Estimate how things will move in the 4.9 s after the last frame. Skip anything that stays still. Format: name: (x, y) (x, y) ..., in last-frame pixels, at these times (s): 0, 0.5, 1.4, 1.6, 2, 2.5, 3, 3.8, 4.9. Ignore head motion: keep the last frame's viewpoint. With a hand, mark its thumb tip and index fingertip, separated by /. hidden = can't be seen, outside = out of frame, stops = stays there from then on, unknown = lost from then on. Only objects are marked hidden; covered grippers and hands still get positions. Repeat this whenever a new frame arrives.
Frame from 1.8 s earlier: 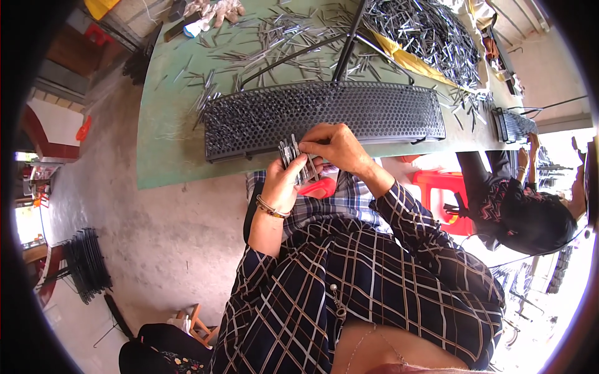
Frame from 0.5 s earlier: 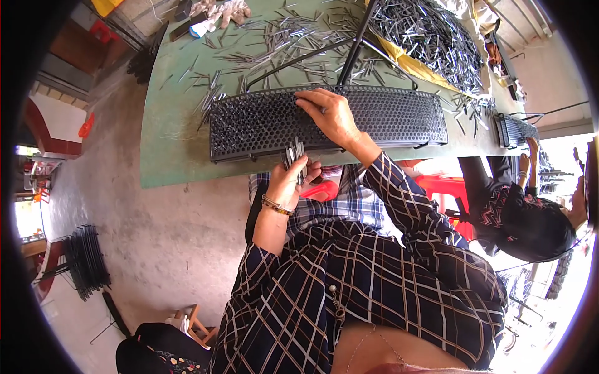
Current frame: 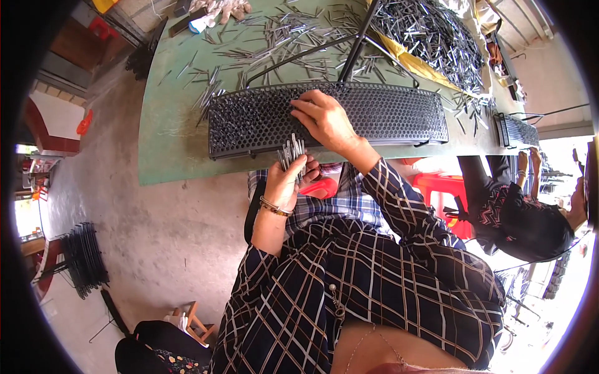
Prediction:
thin metal tube: hidden hidden hidden hidden hidden (303, 135) (290, 104) hidden hidden
right hand: (297, 116)/(298, 106) (311, 121)/(310, 118) (306, 108)/(305, 100) (305, 110)/(303, 103) (304, 116)/(306, 112) (302, 117)/(301, 117) (287, 99)/(291, 92) (283, 109)/(287, 102) (298, 120)/(293, 114)

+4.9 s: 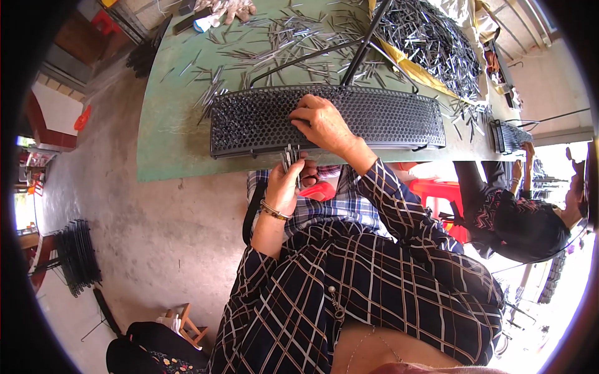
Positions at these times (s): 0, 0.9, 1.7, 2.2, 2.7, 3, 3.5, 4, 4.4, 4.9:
thin metal tube: hidden (305, 149) (298, 132) (302, 113) hidden hidden hidden hidden hidden hidden
left hand: (300, 160)/(305, 156) (305, 163)/(310, 158) (288, 154)/(296, 152) (296, 160)/(299, 157) (295, 165)/(297, 160) (296, 167)/(299, 161) (298, 169)/(302, 161) (296, 164)/(300, 162) (291, 161)/(293, 156) (293, 163)/(295, 157)
right hand: (300, 122)/(296, 115) (310, 138)/(310, 137) (308, 115)/(307, 113) (308, 103)/(310, 100) (304, 108)/(306, 101) (303, 110)/(305, 102) (300, 118)/(299, 111) (305, 115)/(306, 108) (299, 122)/(299, 114) (299, 122)/(298, 117)

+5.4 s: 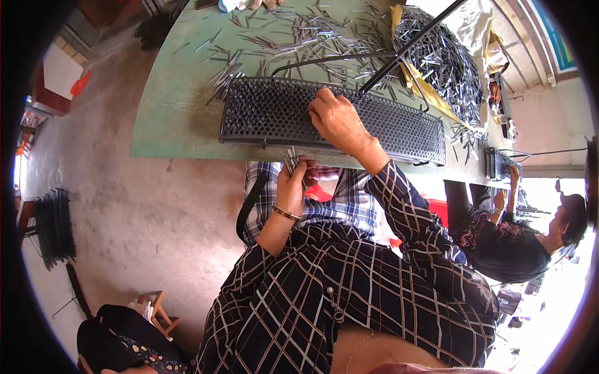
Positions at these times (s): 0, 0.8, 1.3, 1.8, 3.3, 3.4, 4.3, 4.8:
bundle of thin metal tubes: (292, 161) (291, 161) (293, 161) (295, 161) (297, 159) (297, 159) (316, 163) (316, 158)
right hand: (314, 113)/(315, 110) (318, 114)/(318, 108) (306, 121)/(309, 116) (308, 117)/(309, 114) (312, 110)/(318, 108) (313, 110)/(318, 108) (328, 148)/(327, 149) (335, 108)/(338, 98)

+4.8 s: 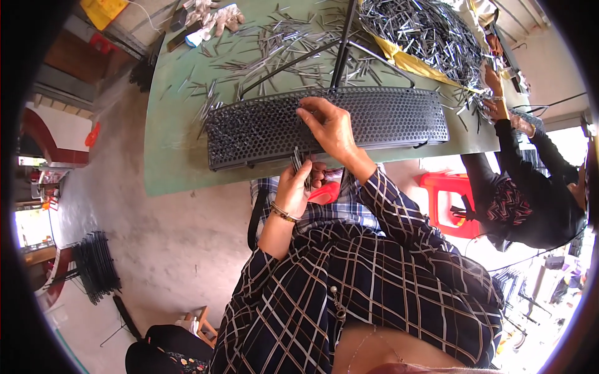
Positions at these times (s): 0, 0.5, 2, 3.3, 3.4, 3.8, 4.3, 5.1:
bundle of thin metal tubes: (300, 165) (301, 165) (284, 169) (264, 174) (263, 172) (271, 163) (265, 166) (270, 168)
left hand: (308, 161)/(315, 159) (309, 165)/(315, 158) (288, 167)/(298, 162) (271, 177)/(277, 167) (271, 174)/(276, 164) (279, 165)/(285, 159) (274, 169)/(278, 161) (280, 171)/(284, 164)
right hand: (302, 113)/(304, 102) (302, 124)/(302, 116) (282, 126)/(281, 120) (266, 135)/(265, 127) (268, 137)/(270, 129) (278, 150)/(279, 149) (276, 118)/(277, 112) (276, 121)/(276, 112)

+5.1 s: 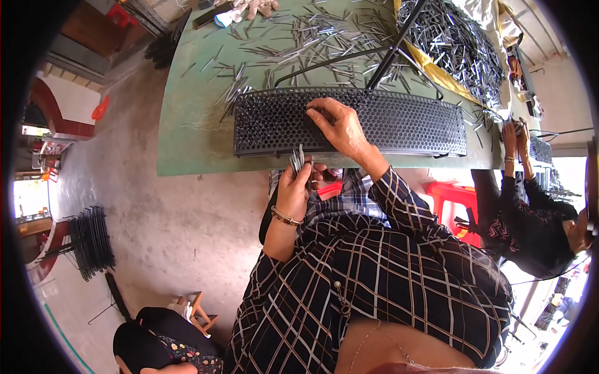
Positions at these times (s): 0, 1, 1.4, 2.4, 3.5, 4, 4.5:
left hand: (308, 165)/(312, 158) (309, 165)/(314, 158) (309, 165)/(314, 160) (311, 166)/(317, 158) (295, 164)/(303, 159) unknown
right hand: (312, 115)/(313, 105) (309, 127)/(309, 119) (309, 127)/(308, 120) (312, 127)/(313, 119) (292, 119)/(294, 109) (290, 130)/(288, 122) (291, 146)/(293, 142)

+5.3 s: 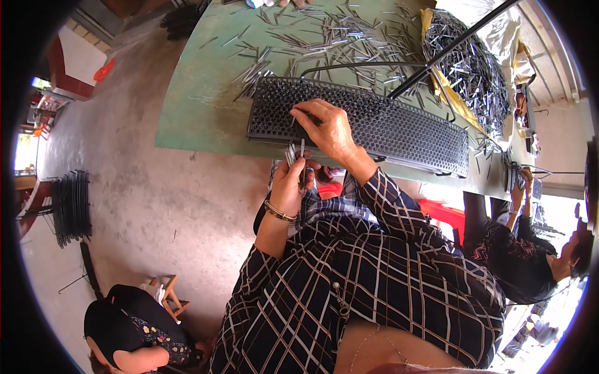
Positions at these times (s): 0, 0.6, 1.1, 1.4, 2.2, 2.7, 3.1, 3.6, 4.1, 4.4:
thin metal tube: hidden hidden hidden hidden (307, 151) (310, 117) hidden hidden hidden hidden
thin metal tube: hidden hidden hidden hidden hidden hidden hidden (303, 129) (300, 142) (301, 125)
left hand: (301, 158)/(309, 155) (297, 155)/(304, 152) (302, 161)/(309, 156) (301, 161)/(307, 154) (303, 156)/(315, 152) (308, 160)/(316, 152) (306, 160)/(312, 152) (297, 153)/(304, 148) (295, 150)/(295, 150) (295, 154)/(302, 150)
right hand: (298, 114)/(300, 108) (298, 132)/(301, 126) (288, 119)/(289, 114) (284, 129)/(283, 119) (308, 134)/(310, 137) (314, 112)/(319, 106) (310, 115)/(314, 108) (311, 114)/(308, 110) (311, 132)/(307, 128) (313, 120)/(312, 114)

